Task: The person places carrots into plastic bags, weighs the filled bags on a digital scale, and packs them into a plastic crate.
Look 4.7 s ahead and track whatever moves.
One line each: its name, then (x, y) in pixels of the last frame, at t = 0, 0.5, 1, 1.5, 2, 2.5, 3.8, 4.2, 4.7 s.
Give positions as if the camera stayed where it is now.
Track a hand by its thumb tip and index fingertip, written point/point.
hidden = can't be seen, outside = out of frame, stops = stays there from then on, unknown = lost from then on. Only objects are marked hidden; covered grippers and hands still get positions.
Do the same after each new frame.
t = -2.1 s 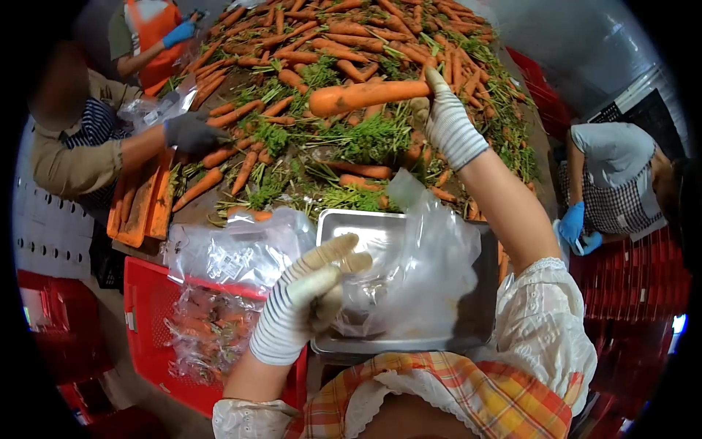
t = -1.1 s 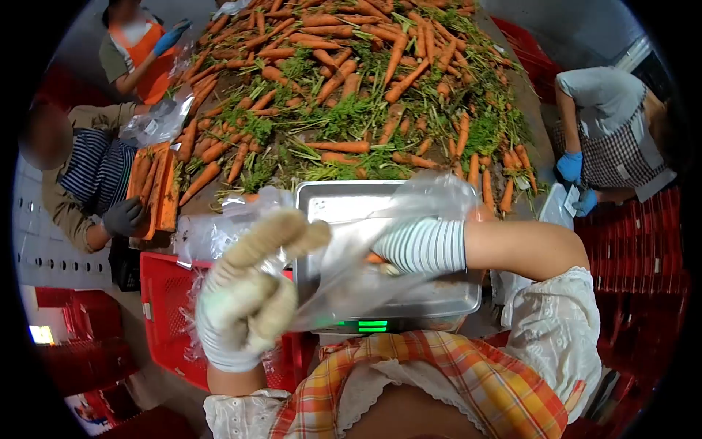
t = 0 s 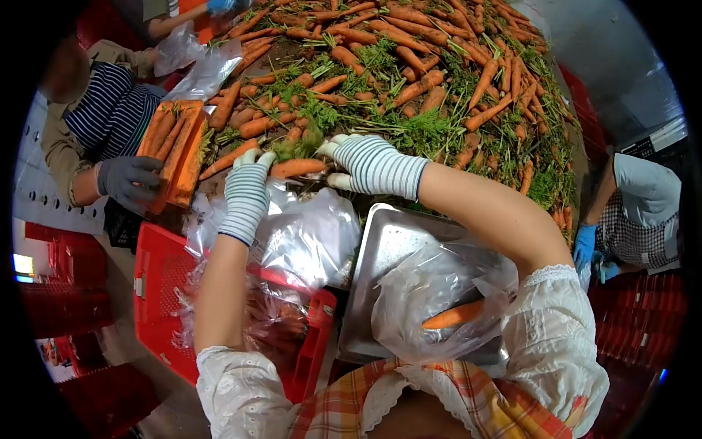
clear plastic bag: (441, 302) (441, 302) (441, 302) (441, 302) (441, 302) (441, 302) (442, 322) (455, 320) (455, 331)
long carrot: (455, 316) (455, 316) (455, 316) (455, 316) (455, 316) (455, 316) hidden (468, 300) (471, 301)
thick carrot with short stem: (298, 168) (409, 149) (504, 122) (496, 88) (568, 97) (650, 186) (461, 309) (506, 363) (502, 374)
dirt-streaked carrot: hidden hidden (321, 117) (444, 91) (536, 77) (612, 152) (452, 293) (482, 369) (490, 389)
left hand: (262, 177)/(270, 156) (311, 143)/(303, 125) (316, 121)/(322, 122) (414, 131)/(411, 92) (357, 136)/(363, 89) (577, 200)/(558, 139) (397, 388)/(411, 317) (399, 375)/(414, 302) (432, 382)/(468, 341)
right hand: (332, 179)/(330, 154) (437, 156)/(432, 153) (498, 161)/(488, 150) (464, 96)/(463, 90) (542, 85)/(527, 75) (622, 185)/(614, 132) (477, 315)/(472, 285) (526, 366)/(521, 336) (530, 373)/(521, 348)

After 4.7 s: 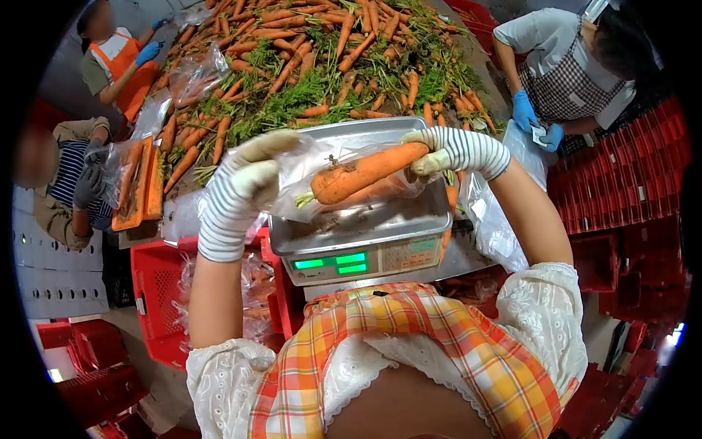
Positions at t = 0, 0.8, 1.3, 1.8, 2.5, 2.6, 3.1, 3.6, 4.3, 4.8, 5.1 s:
clear plastic bag: (340, 181) (368, 152) (323, 172) (321, 175) (342, 179) (341, 168) (343, 168) (356, 158) (360, 154) (347, 163) (312, 183)
long carrot: (359, 163) (370, 168) (346, 190) (341, 200) (354, 198) (354, 197) (355, 196) (374, 177) (376, 173) (352, 190) (349, 195)
thick carrot with short stem: (367, 172) (330, 160) (346, 84) (346, 170) (345, 182) (342, 185) (338, 183) (364, 166) (368, 160) (336, 153) (295, 177)
slender tapered carrot: (446, 139) (446, 139) (446, 139) (446, 139) (446, 139) (446, 139) (446, 139) (446, 139) (487, 68) outside (302, 168)
left hand: (273, 171)/(291, 137) (277, 108)/(286, 114) (250, 110)/(264, 107) (225, 112)/(237, 113) (248, 194)/(252, 158) (222, 139)/(232, 123) (236, 106)/(246, 81) (211, 141)/(221, 121) (234, 161)/(223, 124) (262, 167)/(258, 112) (248, 159)/(253, 105)
right hand: (415, 172)/(400, 163) (344, 216)/(331, 213) (323, 141)/(327, 48) (386, 181)/(365, 157) (423, 205)/(401, 185) (455, 141)/(429, 129) (452, 107)/(430, 72) (457, 125)/(460, 121) (509, 72)/(492, 52) outside (317, 179)/(307, 166)

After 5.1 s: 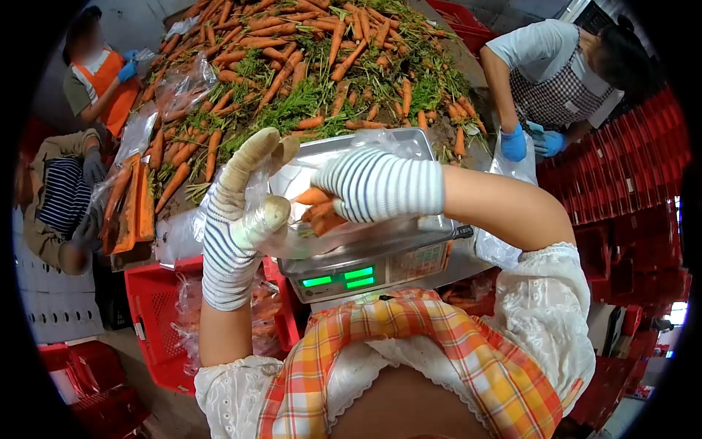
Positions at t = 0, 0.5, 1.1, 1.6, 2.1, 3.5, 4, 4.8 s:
clear plastic bag: (329, 214) (344, 226) (393, 230) (371, 214) (371, 185) (294, 217) (191, 326) (234, 299)
long carrot: (370, 218) (358, 237) (381, 231) (375, 224) (368, 215) (319, 240) hidden hidden
thick carrot with short stem: (327, 222) (341, 229) (366, 216) (339, 229) (355, 202) (306, 225) (196, 325) hidden
slender tapered carrot: (316, 196) (365, 199) (377, 190) (322, 199) (359, 178) hidden hidden hidden
left hand: (279, 209)/(268, 136) (265, 185)/(278, 157) (309, 192)/(312, 149) (272, 193)/(271, 141) (268, 174)/(266, 145) (329, 203)/(320, 142) (154, 316)/(147, 296) (239, 243)/(233, 237)
right hand: (334, 209)/(320, 194) (426, 222)/(423, 197) (386, 152)/(368, 144) (340, 220)/(327, 203) (464, 118)/(462, 102) (385, 219)/(374, 219) (314, 229)/(302, 224) (315, 242)/(304, 229)

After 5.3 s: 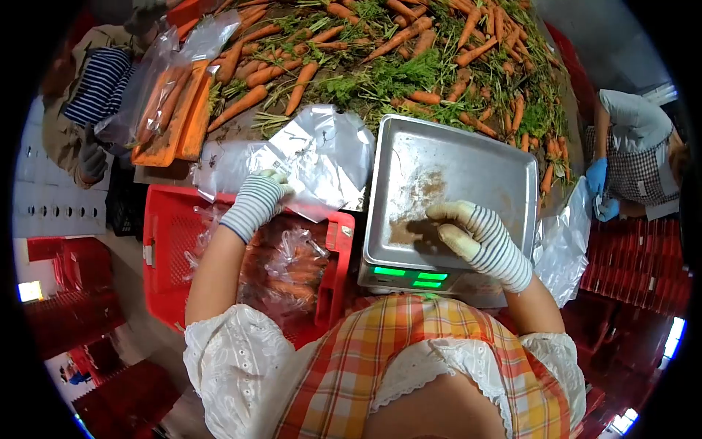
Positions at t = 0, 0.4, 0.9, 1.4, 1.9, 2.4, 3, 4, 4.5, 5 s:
clear plastic bag: (313, 159) (311, 155) (324, 152) (470, 160) (482, 178) (485, 209) (469, 203) (462, 160) (442, 193) (470, 187)
dirt-streaked carrot: hidden hidden hidden hidden hidden hidden (478, 84) (478, 84) (478, 84) (447, 66)
left hand: (279, 210)/(292, 186) (294, 184)/(278, 193) (353, 157)/(352, 175) (321, 163)/(320, 144) (488, 160)/(492, 183) (530, 239)/(514, 231) (520, 223)/(508, 224) (439, 179)/(437, 141) (343, 170)/(321, 115) (421, 180)/(404, 142)
right hand: (447, 229)/(433, 214) (410, 226)/(395, 218) (340, 196)/(337, 171) (564, 205)/(539, 146) (572, 215)/(555, 181) (547, 224)/(531, 217) (540, 204)/(524, 200) (518, 198)/(516, 170) (499, 108)/(481, 105) (461, 63)/(454, 54)

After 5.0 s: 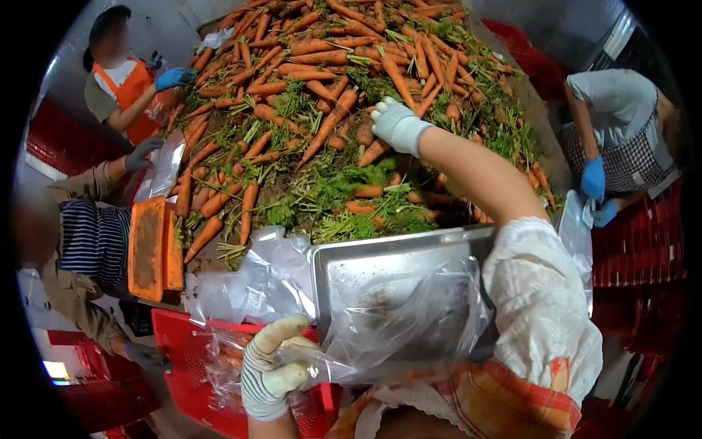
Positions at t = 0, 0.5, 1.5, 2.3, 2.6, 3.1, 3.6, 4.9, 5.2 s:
clear plastic bag: (395, 324) (419, 334) (417, 356) (401, 315) (403, 322) (416, 314) (422, 313) (454, 357) (439, 375)
dirt-streaked carrot: (375, 150) (416, 108) (445, 329) (433, 323) stops
large carrot with green stalks: hidden hidden hidden (355, 175) (352, 176) (330, 98) (359, 218) (381, 243) (400, 355)
left hand: (303, 373)/(298, 322) (292, 334)/(302, 306) (318, 373)/(320, 335) (276, 357)/(282, 327) (286, 353)/(285, 341) (315, 308)/(323, 276) (316, 284)/(332, 261) (390, 337)/(358, 288) (314, 398)/(302, 335)
right hand: (392, 138)/(383, 128) (420, 107)/(393, 96) (429, 313)/(420, 307) (376, 120)/(383, 101) (359, 164)/(372, 149) (338, 79)/(342, 81) (396, 180)/(357, 162) (371, 249)/(418, 113) (421, 390)/(403, 347)

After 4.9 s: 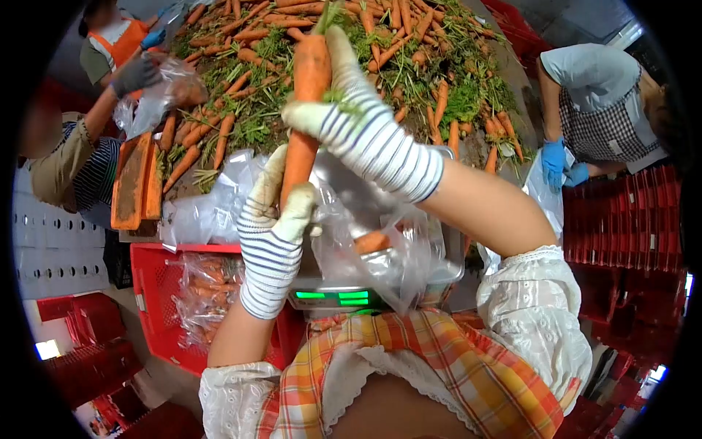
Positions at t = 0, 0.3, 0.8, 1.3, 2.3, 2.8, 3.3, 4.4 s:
clear plastic bag: (375, 236) (359, 252) (338, 217) (354, 167) (350, 184) (365, 175) (363, 177) (327, 252)
large carrot with green stalks: (306, 115) (307, 203) (364, 175) (364, 175) (364, 175) (364, 175) (364, 175) hidden
thick carrot with green stalks: hidden hidden hidden hidden (278, 93) (300, 80) (302, 84) (359, 228)
left hand: (304, 193)/(287, 156) (229, 246)/(232, 187) (198, 258)/(221, 222) (238, 200)/(259, 162) (229, 103)/(249, 105) (256, 105)/(261, 94) (299, 112)/(276, 87) (228, 254)/(223, 176)
right hand: (288, 106)/(338, 20) (328, 248)/(299, 176) (367, 105)/(357, 107) (377, 87)/(365, 70) (419, 59)/(420, 40) (336, 43)/(322, 50) (341, 56)/(358, 53) (407, 232)/(392, 180)

